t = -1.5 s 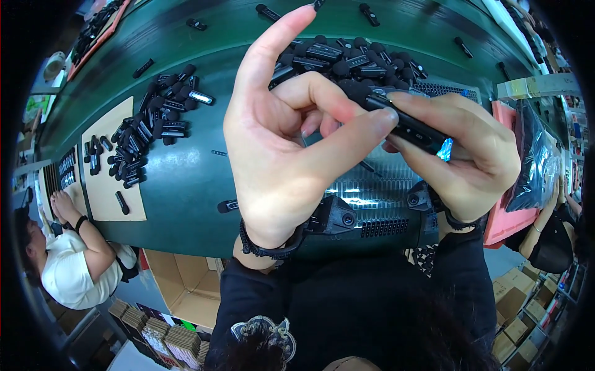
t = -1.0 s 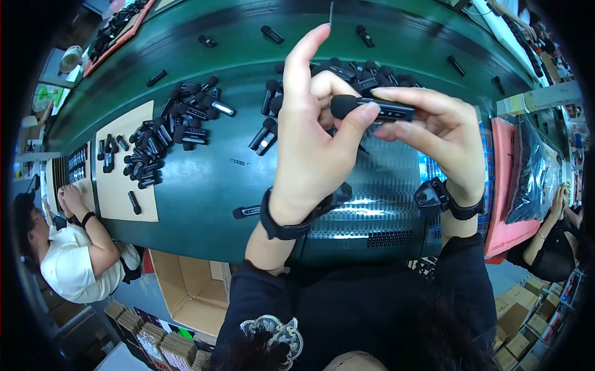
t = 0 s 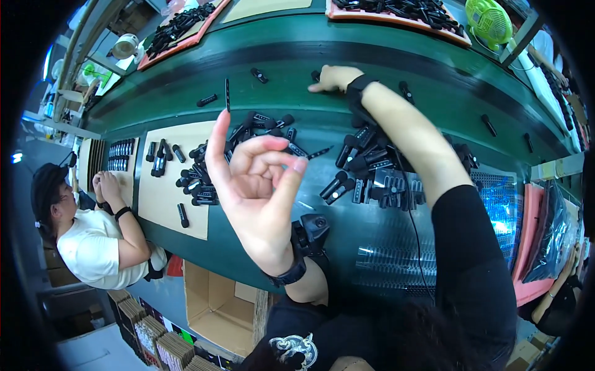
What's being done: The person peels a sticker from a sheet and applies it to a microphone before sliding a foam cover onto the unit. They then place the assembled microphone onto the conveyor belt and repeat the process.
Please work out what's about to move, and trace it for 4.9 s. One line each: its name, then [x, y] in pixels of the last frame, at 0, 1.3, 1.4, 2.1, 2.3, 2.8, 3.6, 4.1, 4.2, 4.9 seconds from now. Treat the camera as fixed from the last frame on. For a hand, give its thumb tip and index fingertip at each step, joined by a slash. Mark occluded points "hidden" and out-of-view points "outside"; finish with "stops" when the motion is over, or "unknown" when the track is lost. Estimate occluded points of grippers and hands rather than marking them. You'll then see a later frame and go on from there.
black microphone: [317, 76] [424, 186] [424, 186] [406, 164] [387, 124] [246, 93] stops
black microphone: [406, 91] [406, 91] [406, 91] [406, 91] [406, 91] [334, 76] [406, 174] [426, 186] [425, 185] [411, 173]
black sticker strip: [321, 152] [438, 195] [439, 195] [421, 168] hidden hidden hidden hidden hidden hidden
black sticker strip: hidden hidden hidden hidden hidden [319, 150] [413, 192] [426, 193] [427, 193] [419, 172]
black sticker strip: [227, 94] [366, 87] [368, 89] [395, 96] [346, 87] [256, 87] [348, 88] [363, 88] [364, 88] [406, 111]
left hand: [301, 162]/[225, 116] [411, 193]/[350, 106] [413, 193]/[351, 106] [416, 168]/[384, 106] [373, 151]/[343, 98] [308, 150]/[256, 104] [384, 192]/[327, 99] [401, 190]/[345, 101] [402, 190]/[346, 101] [407, 174]/[396, 121]
right hand: [310, 84]/[330, 82] [435, 209]/[442, 178] [435, 209]/[443, 179] [430, 170]/[426, 154] [398, 114]/[390, 118] [327, 85]/[345, 85] [411, 184]/[410, 157] [420, 203]/[423, 172] [419, 204]/[421, 172] [419, 183]/[416, 162]

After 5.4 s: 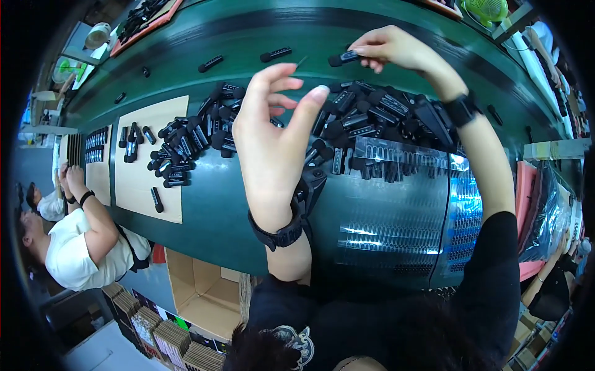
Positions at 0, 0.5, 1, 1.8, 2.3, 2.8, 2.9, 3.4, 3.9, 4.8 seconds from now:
black microphone: [346, 58] [262, 77] stops
black microphone: [363, 46] [341, 41] [391, 131] [414, 150] [388, 123] [372, 57] stops
black microphone: [499, 104] [499, 104] [499, 104] [499, 104] [499, 104] [383, 54] [384, 56] [419, 144] [406, 199] [399, 204]
black sticker strip: [301, 61] [345, 91] [409, 148] [419, 155] [398, 123] hidden hidden hidden hidden hidden
left hand: [324, 98]/[293, 70] [312, 110]/[296, 105] [375, 142]/[366, 151] [388, 146]/[379, 152] [384, 115]/[376, 99] [329, 93]/[281, 54] [339, 98]/[297, 54] [405, 224]/[422, 189] [404, 271]/[409, 266] [404, 266]/[404, 264]
right hand: [356, 52]/[350, 51] [350, 59]/[358, 51] [404, 153]/[405, 115] [415, 167]/[415, 134] [410, 131]/[400, 108] [373, 49]/[382, 44] [380, 52]/[394, 52] [432, 149]/[431, 142] [408, 205]/[406, 199] [396, 208]/[396, 201]

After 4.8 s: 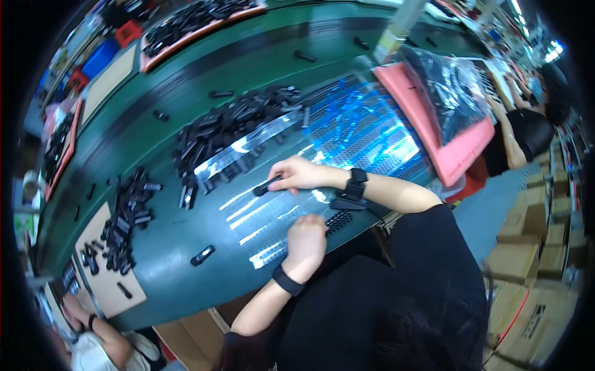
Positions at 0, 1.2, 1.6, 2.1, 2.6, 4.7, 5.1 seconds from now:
black microphone: [268, 185] [210, 139] [205, 140] [222, 138] [169, 142] [129, 126] [129, 126]
black microphone: [221, 94] [221, 94] [221, 94] [221, 94] [221, 94] [167, 142] [173, 137]
black sticker strip: hidden [222, 144] [228, 143] [243, 136] [182, 132] hidden hidden
black sticker strip: hidden [193, 118] [201, 119] hidden hidden [177, 142] [188, 131]
black sticker strip: hidden [165, 101] [170, 102] [189, 96] hidden [122, 117] [141, 103]
left hand: [322, 230]/[319, 228] [206, 155]/[158, 118] [215, 153]/[160, 118] [223, 146]/[193, 109] [171, 149]/[124, 137] [164, 148]/[125, 134] [172, 134]/[143, 115]
right hand: [272, 190]/[273, 185] [243, 154]/[223, 126] [243, 153]/[223, 128] [248, 146]/[230, 125] [194, 122]/[181, 121] unknown

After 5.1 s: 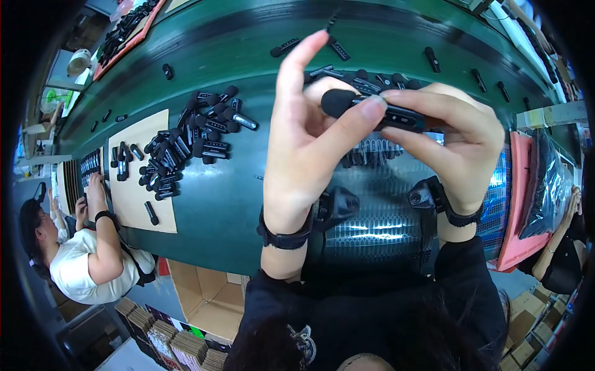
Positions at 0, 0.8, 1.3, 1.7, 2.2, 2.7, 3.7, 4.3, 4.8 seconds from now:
black microphone: [372, 110] [341, 38] [249, 44] [135, 87] stops
black microphone: [338, 49] [338, 49] [268, 36] [286, 99] [331, 116] [319, 117] [297, 86] [248, 59] [227, 49]
black microphone: [432, 59] [432, 59] [432, 59] [432, 59] [432, 59] [432, 59] [432, 59] [315, 50] [335, 17]
black sticker strip: [333, 19] [252, 49] [274, 85] [321, 114] [353, 128] [348, 128] hidden hidden hidden
left hand: [372, 105]/[317, 37] [239, 70]/[227, 58] [253, 93]/[239, 101] [289, 121]/[263, 139] [325, 127]/[292, 143] [316, 133]/[289, 148] [323, 88]/[307, 76] [268, 90]/[253, 72] [274, 96]/[230, 57]
right hand: [396, 133]/[394, 92] [340, 27]/[344, 30] [292, 53]/[309, 48] [332, 117]/[315, 79] [360, 146]/[353, 101] [352, 144]/[339, 102] [345, 86]/[333, 68] [305, 40]/[322, 33] [345, 9]/[334, 4]

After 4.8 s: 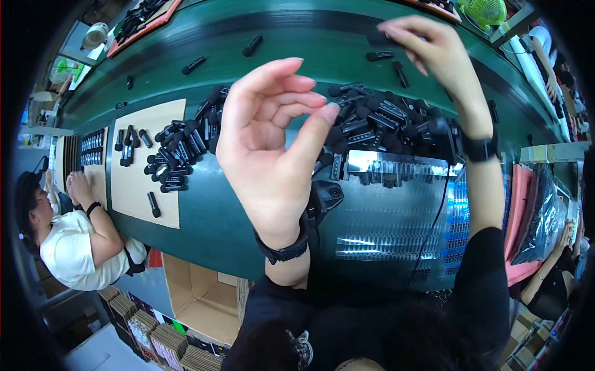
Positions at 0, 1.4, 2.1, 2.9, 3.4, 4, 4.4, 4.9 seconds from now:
black microphone: [385, 39] [403, 139] [376, 115] [310, 52] stops
black microphone: [401, 74] [401, 74] [401, 74] [401, 74] [300, 44] [450, 149] hidden hidden
black microphone: [516, 129] [516, 129] [516, 129] [355, 37] hidden hidden hidden hidden
black microphone: [494, 111] [494, 111] [494, 111] [494, 111] [494, 111] [494, 111] [443, 85] [509, 172]
black sticker strip: hidden [413, 146] [389, 112] hidden hidden hidden hidden hidden
left hand: [335, 110]/[299, 59] [381, 144]/[334, 58] [370, 115]/[365, 97] [282, 86]/[277, 78] [259, 95]/[258, 84] [354, 219]/[351, 187] [358, 219]/[357, 184] [403, 230]/[414, 206]
right hand: [395, 34]/[384, 25] [402, 155]/[404, 123] [398, 103]/[385, 94] [348, 51]/[355, 36] [309, 59]/[325, 52] [412, 126]/[416, 112] [409, 68]/[422, 80] [449, 115]/[448, 108]

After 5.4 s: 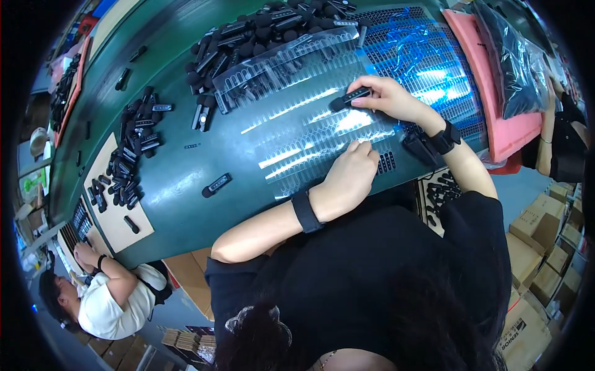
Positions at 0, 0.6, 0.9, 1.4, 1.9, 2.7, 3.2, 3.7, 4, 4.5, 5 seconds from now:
black microphone: [351, 98] [353, 96] [351, 95] [392, 81] [376, 31] [370, 53] [313, 30] outside outside outside outside
black microphone: outside outside outside outside outside outside outside outside outside outside [280, 23]
black sticker strip: hidden hidden hidden [396, 134] [392, 101] [398, 101] [360, 52] hidden hidden hidden hidden
black sticker strip: hidden hidden hidden [336, 29] outside outside outside outside [112, 21] [114, 12] outside
left hand: [369, 168]/[371, 161] [375, 163]/[379, 156] [385, 170]/[384, 166] [367, 132]/[320, 44] [347, 96]/[270, 15] [360, 95]/[281, 13] [340, 53]/outside [211, 17]/[158, 2] [167, 41]/[112, 41] [176, 41]/[112, 32] [241, 24]/outside
right hand: [356, 106]/[351, 94] [350, 97]/[347, 89] [348, 97]/[344, 88] [380, 99]/[371, 73] [380, 107]/[375, 64] [389, 110]/[384, 67] [361, 66]/[348, 41] outside [253, 1]/outside outside [288, 30]/[270, 2]

